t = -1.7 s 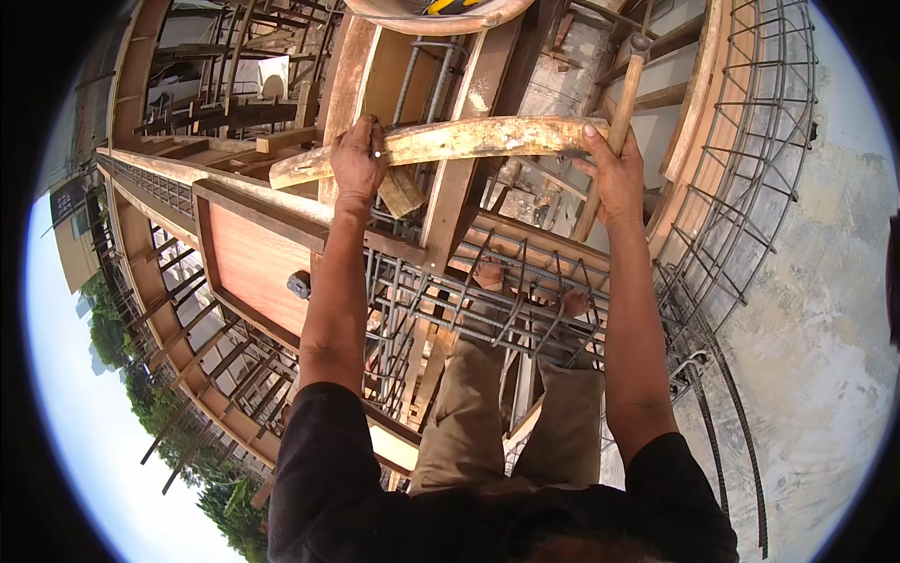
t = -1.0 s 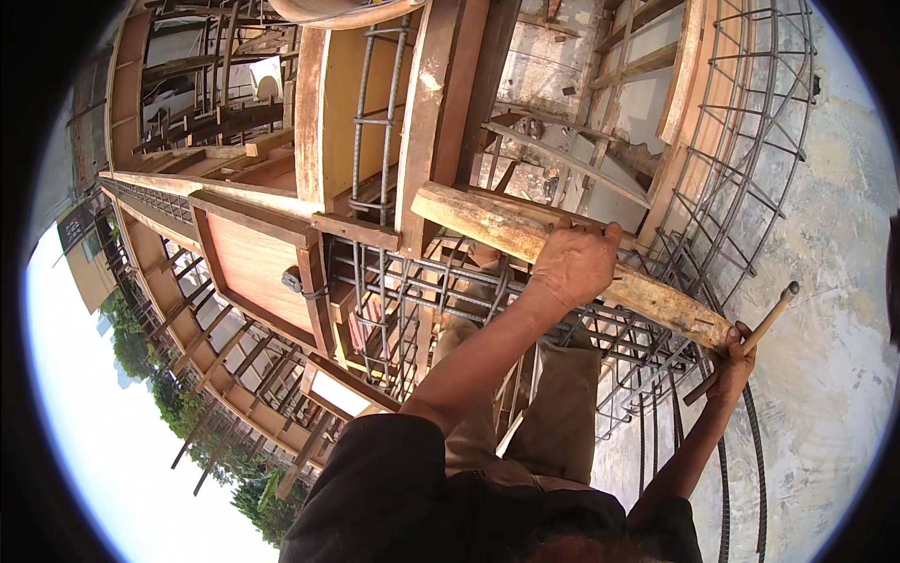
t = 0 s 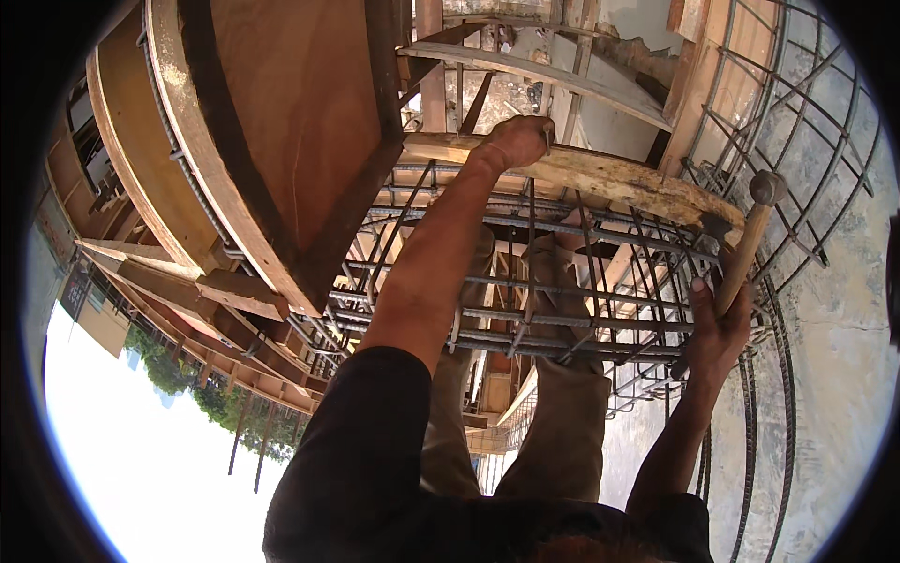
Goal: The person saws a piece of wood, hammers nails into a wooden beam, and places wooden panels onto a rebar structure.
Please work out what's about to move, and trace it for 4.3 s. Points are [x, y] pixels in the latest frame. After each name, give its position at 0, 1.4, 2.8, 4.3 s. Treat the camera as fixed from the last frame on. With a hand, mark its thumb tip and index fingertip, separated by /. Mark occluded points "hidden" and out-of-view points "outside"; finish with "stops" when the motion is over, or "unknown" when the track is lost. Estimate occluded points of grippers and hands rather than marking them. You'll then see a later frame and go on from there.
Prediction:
weathered pale wooden plank: [579, 169] [538, 141] [532, 141] [539, 136]
wooden-handled hammer: [741, 262] [707, 296] [606, 154] [599, 164]
left hand: [546, 134]/[547, 135] [506, 117]/[501, 116] [522, 124]/[520, 124] [555, 119]/[554, 114]
right hand: [700, 280]/[724, 255] [648, 300]/[677, 283] [611, 183]/[617, 163] [603, 191]/[609, 174]

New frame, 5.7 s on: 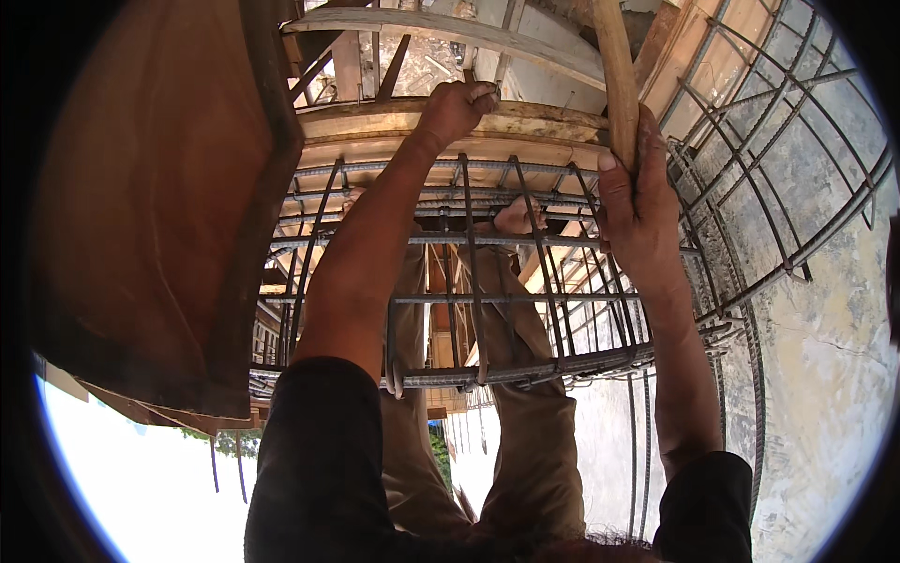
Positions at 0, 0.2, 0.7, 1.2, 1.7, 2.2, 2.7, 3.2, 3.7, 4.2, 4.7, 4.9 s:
wooden-handled hammer: [622, 99] [562, 125] [591, 105] [583, 129] [572, 149] [586, 161] [600, 182] [624, 189] [618, 185] [578, 142] [680, 78] [577, 120]
left hand: [495, 103]/[489, 93] [496, 102]/[490, 92] [492, 103]/[488, 96] [493, 103]/[489, 96] [473, 93]/[471, 73] [484, 141]/[451, 113] [479, 141]/[445, 116] [485, 138]/[451, 111] [486, 139]/[451, 116] [482, 140]/[449, 116] [482, 140]/[445, 120] [488, 141]/[452, 118]
right hand: [594, 168]/[611, 124] [584, 183]/[593, 146] [598, 165]/[611, 128] [594, 192]/[604, 163] [584, 193]/[590, 173] [597, 208]/[603, 191] [611, 248]/[621, 220] [627, 252]/[631, 228] [626, 248]/[626, 231] [588, 205]/[592, 184] [669, 130]/[668, 108] [583, 180]/[600, 159]

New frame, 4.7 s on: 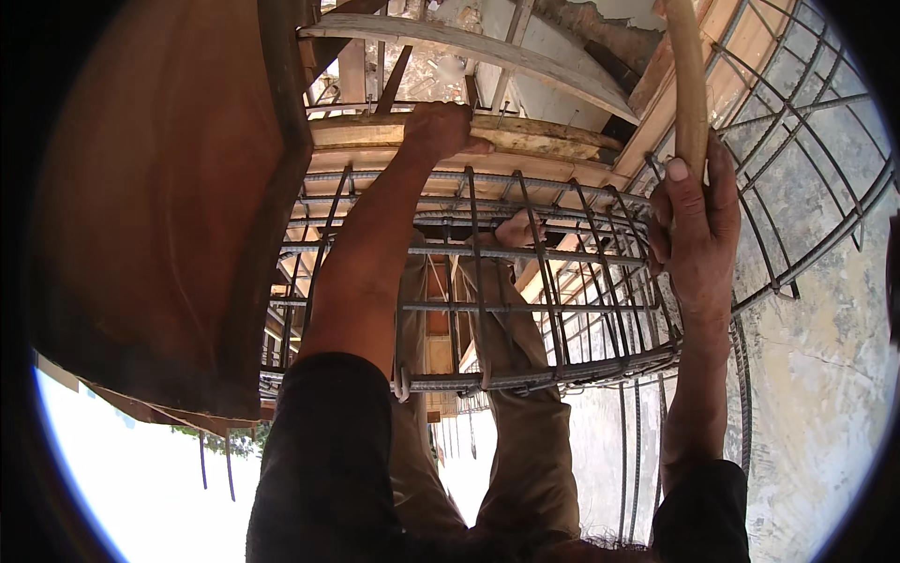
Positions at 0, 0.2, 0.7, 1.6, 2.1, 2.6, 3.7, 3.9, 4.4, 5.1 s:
wooden-handled hammer: [690, 113] [588, 143] [575, 156] [585, 159] [665, 117] [814, 169] [756, 112] [814, 199] [566, 173] hidden
left hand: [492, 152]/[456, 129] [498, 153]/[464, 128] [497, 151]/[465, 122] [492, 158]/[461, 129] [490, 154]/[458, 129] [491, 153]/[458, 125] [487, 156]/[453, 132] [495, 155]/[465, 127] [494, 152]/[466, 123] [469, 154]/[445, 118]
right hand: [676, 162]/[676, 139] [591, 200]/[607, 181] [585, 191]/[591, 192] [602, 210]/[603, 211] [660, 168]/[653, 175] [691, 167]/[678, 170] [723, 154]/[716, 173] [696, 161]/[685, 176] [647, 185]/[637, 192] [788, 164]/[771, 175]

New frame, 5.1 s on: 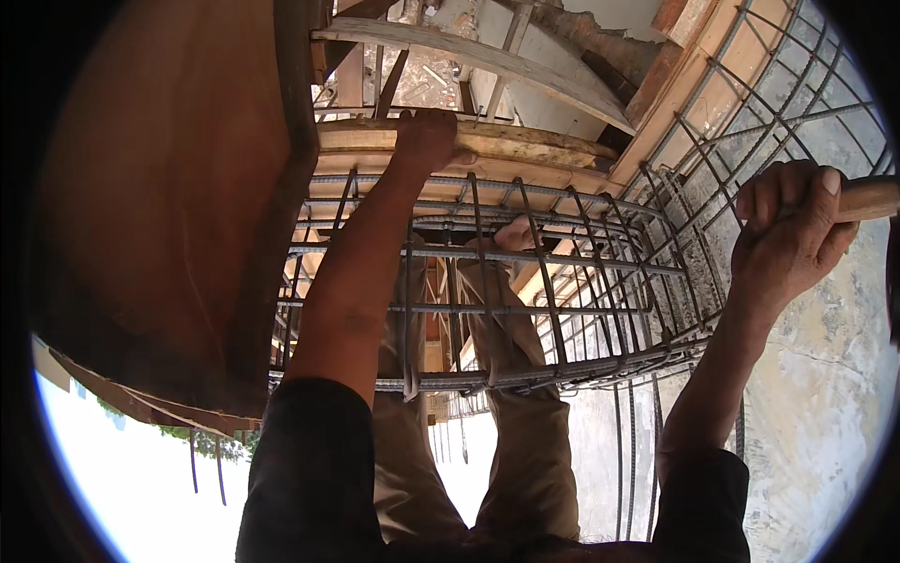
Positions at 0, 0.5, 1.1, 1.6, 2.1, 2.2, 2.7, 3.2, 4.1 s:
wooden-handled hammer: [865, 198] [659, 140] [618, 220] [583, 290] [501, 241] [465, 252] [460, 251] [446, 268] [515, 189]
left hand: [466, 162]/[443, 127] [469, 163]/[452, 128] [460, 163]/[441, 125] [381, 267]/[352, 132] unknown
right hand: [766, 168]/[751, 178] [718, 168]/[707, 168] [612, 304]/[617, 307] [543, 345]/[558, 340] [471, 299]/[498, 284] [453, 311]/[483, 290] [449, 317]/[473, 298] [439, 327]/[465, 310] [507, 263]/[511, 244]

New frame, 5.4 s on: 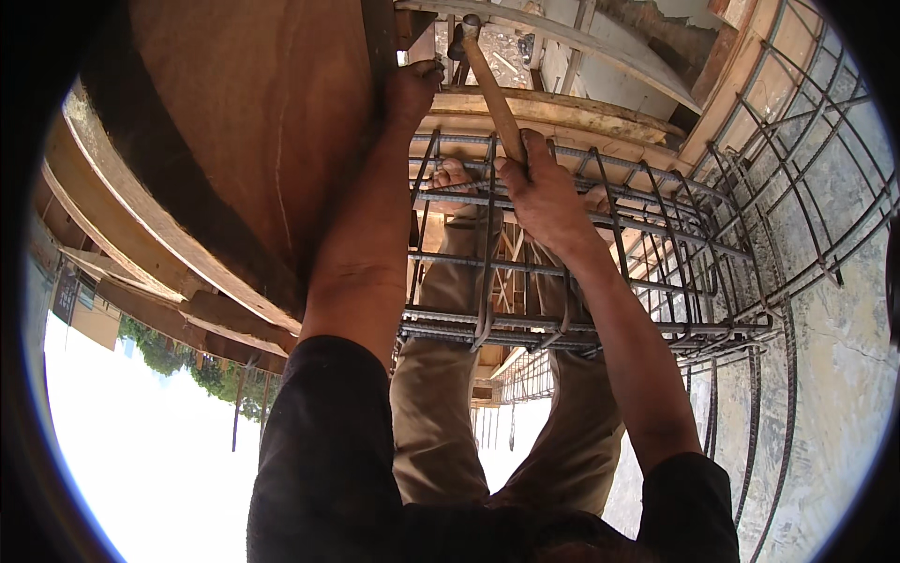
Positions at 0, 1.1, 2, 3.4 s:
wooden-handled hammer: [501, 113] [494, 94] [503, 101] [527, 34]
right hand: [504, 162]/[519, 145] [512, 125]/[531, 120] [517, 128]/[536, 130] [532, 86]/[548, 91]

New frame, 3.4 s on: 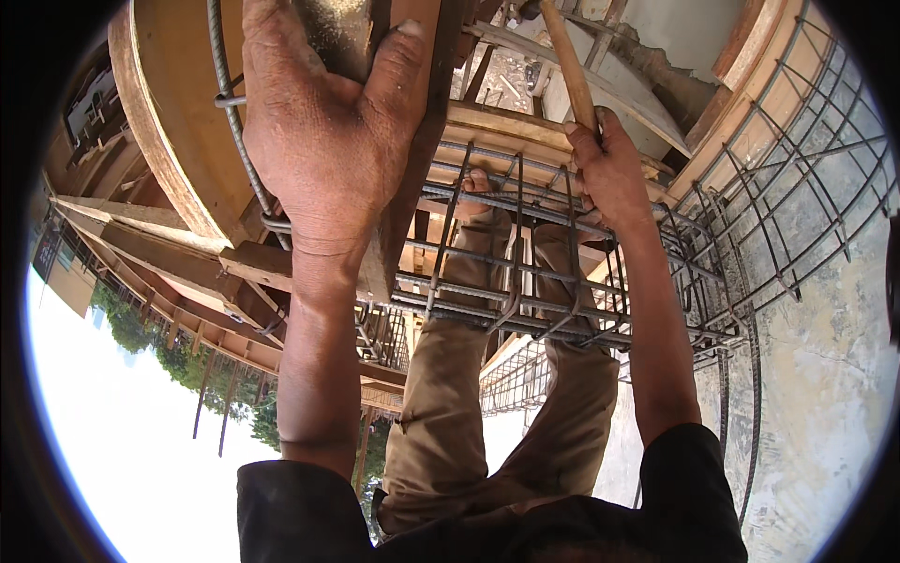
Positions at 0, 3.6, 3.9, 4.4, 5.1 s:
wooden-handled hammer: [575, 82] [549, 110] [525, 130] [564, 78] [546, 60]
left hand: [395, 18]/outside [375, 10]/outside [414, 12]/outside [415, 2]/outside [400, 35]/outside
right hand: [574, 122]/[581, 127] [559, 153]/[570, 156] [531, 155]/[537, 163] [565, 122]/[577, 127] [556, 98]/[563, 112]

